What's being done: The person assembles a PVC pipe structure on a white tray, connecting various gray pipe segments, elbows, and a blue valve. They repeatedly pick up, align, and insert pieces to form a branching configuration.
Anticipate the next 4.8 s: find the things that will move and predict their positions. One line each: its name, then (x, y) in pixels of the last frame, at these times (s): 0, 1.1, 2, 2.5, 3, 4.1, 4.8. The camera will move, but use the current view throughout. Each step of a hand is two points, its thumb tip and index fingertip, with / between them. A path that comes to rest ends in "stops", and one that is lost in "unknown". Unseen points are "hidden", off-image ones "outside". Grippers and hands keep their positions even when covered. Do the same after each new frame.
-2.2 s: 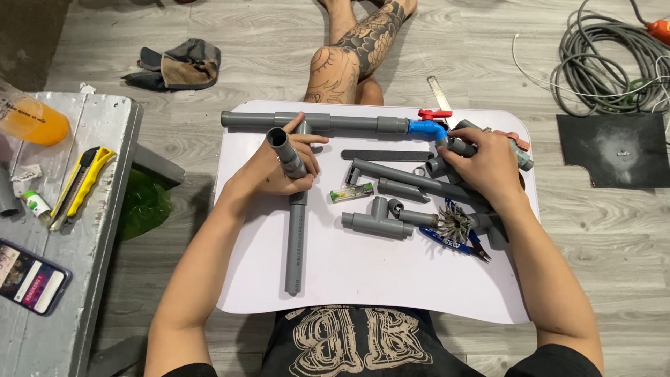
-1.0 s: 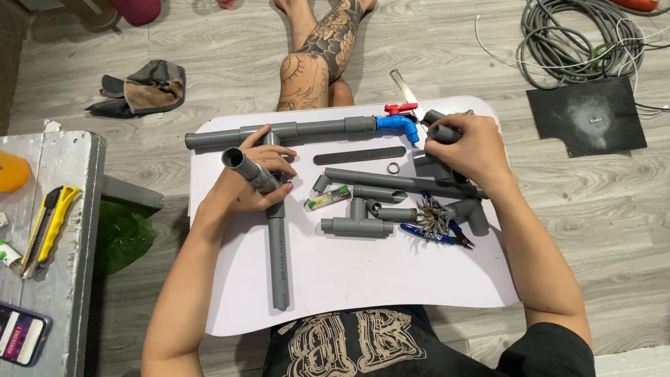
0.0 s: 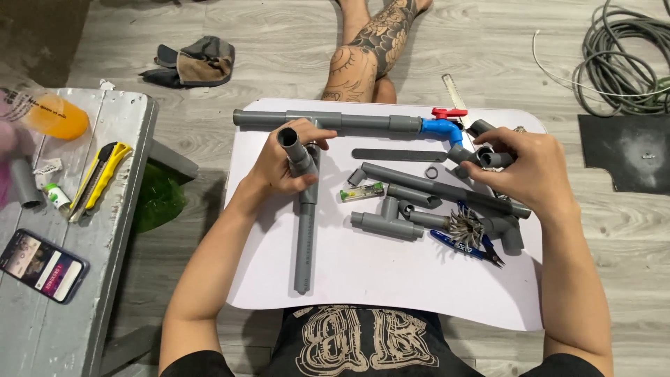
gray PVC elbow with frayed pipe end: (481, 227) (481, 227) (481, 227) (481, 227) (481, 227) (481, 227) (468, 237)
short gray PVC connector fitting: (495, 159) (494, 159) (494, 125) (454, 149) (431, 174) stops
small gray PVC pipe stub: hidden hidden (503, 145) (429, 150) (409, 162) stops
left hand: (320, 180)/(335, 139) (316, 177)/(333, 129) (269, 157)/(314, 112) (284, 158)/(323, 119) (283, 158)/(324, 120) (372, 209)/(372, 208) (387, 225)/(395, 218)
right hand: (471, 168)/(480, 141) (474, 167)/(471, 141) (489, 142)/(500, 113) (456, 160)/(452, 146) (481, 146)/(477, 149) (525, 217)/(509, 203) (484, 247)/(450, 226)

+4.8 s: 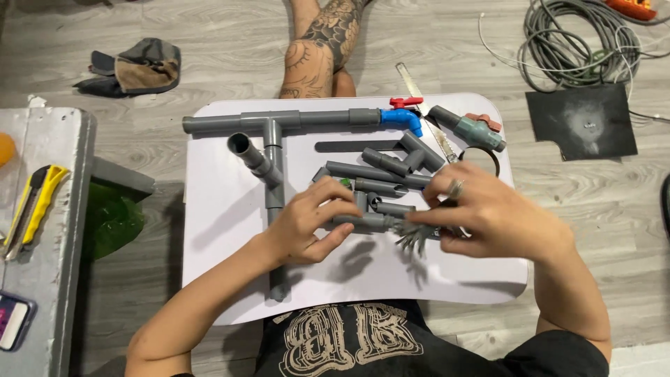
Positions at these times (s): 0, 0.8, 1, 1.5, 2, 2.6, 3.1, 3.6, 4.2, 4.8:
gray PVC elbow with frayed pipe end: (429, 225) (332, 242) (197, 223) (149, 150) (191, 173) (299, 245) (349, 196) (347, 197) (340, 194) (333, 191)
short gray PVC connector fitting: (395, 165) (395, 165) (395, 165) (395, 165) (395, 165) (395, 169) (417, 156) (411, 140) (394, 192) (151, 142)
small gray PVC pipe stub: (372, 156) (372, 156) (372, 156) (372, 156) (372, 156) (372, 160) (378, 151) (384, 141) (275, 138) (166, 135)
left hand: (349, 224)/(356, 216) (329, 263)/(352, 220) (201, 242)/(165, 161) (138, 132)/(141, 115) (183, 154)/(193, 137) (314, 238)/(319, 208) (352, 180)/(355, 160) (354, 170)/(352, 161) (372, 196)/(390, 174) (166, 140)/(167, 126)
right hand: (444, 234)/(409, 218) (408, 145)/(409, 123) (408, 116)/(404, 97) (320, 135)/(308, 105) (371, 148)/(358, 119) (409, 173)/(407, 159) (412, 151)/(416, 135) (419, 145)/(424, 128) (389, 197)/(395, 189) (346, 134)/(336, 112)

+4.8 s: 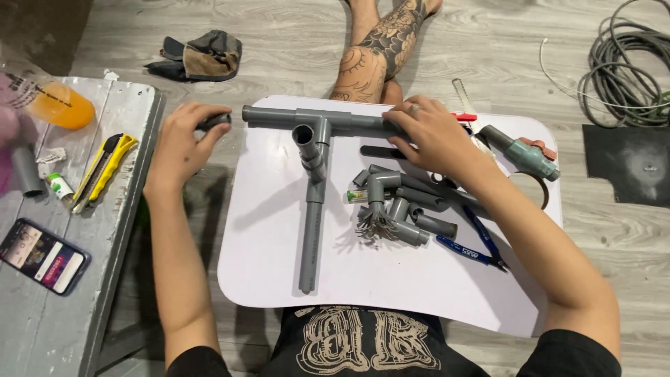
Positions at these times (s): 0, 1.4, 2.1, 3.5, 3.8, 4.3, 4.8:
branched gray PVC pipe assembly with blue valve: (320, 149) (341, 136) (341, 146) (346, 150) stops
short gray PVC connector fitting: (211, 123) (236, 100) (222, 83) hidden (430, 219) (487, 161) (480, 174)
small gray PVC pipe stub: (224, 118) (258, 102) (227, 71) hidden (418, 210) hidden hidden
left hand: (228, 122)/(230, 109) (260, 101)/(261, 82) (233, 95)/(223, 68) (416, 210)/(438, 190) (407, 215)/(431, 200) (419, 169)/(423, 166) (400, 158)/(416, 149)
right hand: (396, 138)/(389, 115) (416, 120)/(400, 103) (412, 131)/(395, 111) (421, 235)/(431, 233) (425, 238)/(436, 229) (479, 163)/(478, 143) (478, 175)/(483, 159)

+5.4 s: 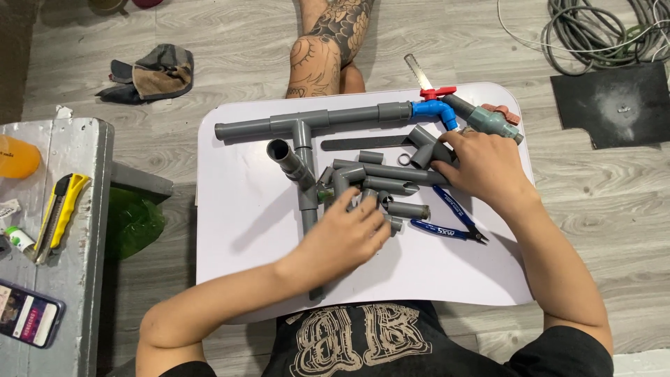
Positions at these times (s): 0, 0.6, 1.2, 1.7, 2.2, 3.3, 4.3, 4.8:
gray PVC tee with pipe stubs: (375, 216) (379, 218) (381, 218) (369, 215) (368, 200) (368, 202) (359, 205) (361, 215)
short gray PVC connector fitting: (444, 154) (428, 157) (420, 159) (412, 176) (432, 176) (430, 187) (404, 198) (403, 213)
left hand: (380, 232)/(384, 221) (375, 214)/(375, 212) (374, 232)/(379, 207) (373, 232)/(372, 182) (374, 214)/(362, 190) (368, 216)/(372, 195) (368, 210)/(380, 186) (371, 225)/(382, 198)
right hand: (443, 162)/(447, 140) (432, 169)/(425, 151) (413, 163)/(415, 163) (417, 184)/(415, 174) (433, 186)/(443, 160) (424, 197)/(436, 183) (409, 208)/(407, 188) (404, 214)/(404, 211)

